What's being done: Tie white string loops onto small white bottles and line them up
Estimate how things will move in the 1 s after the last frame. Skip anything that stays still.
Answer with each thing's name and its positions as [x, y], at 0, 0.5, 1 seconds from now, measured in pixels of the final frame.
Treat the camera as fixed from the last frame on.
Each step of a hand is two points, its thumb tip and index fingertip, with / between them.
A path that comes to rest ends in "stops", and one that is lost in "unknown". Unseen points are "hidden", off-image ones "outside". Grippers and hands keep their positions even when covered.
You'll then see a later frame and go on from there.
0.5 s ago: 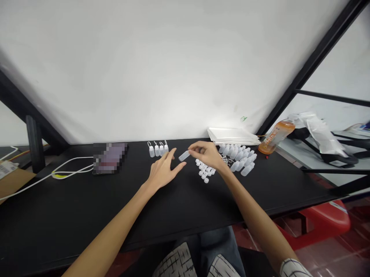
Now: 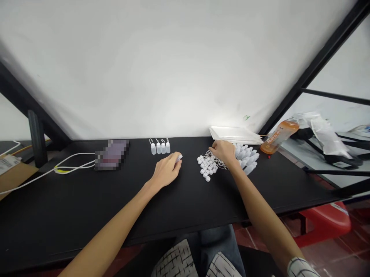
white string loop: hidden [211, 147] [217, 142]
right hand: [211, 147]/[212, 149] [213, 144]/[212, 146] [217, 136]/[217, 139]

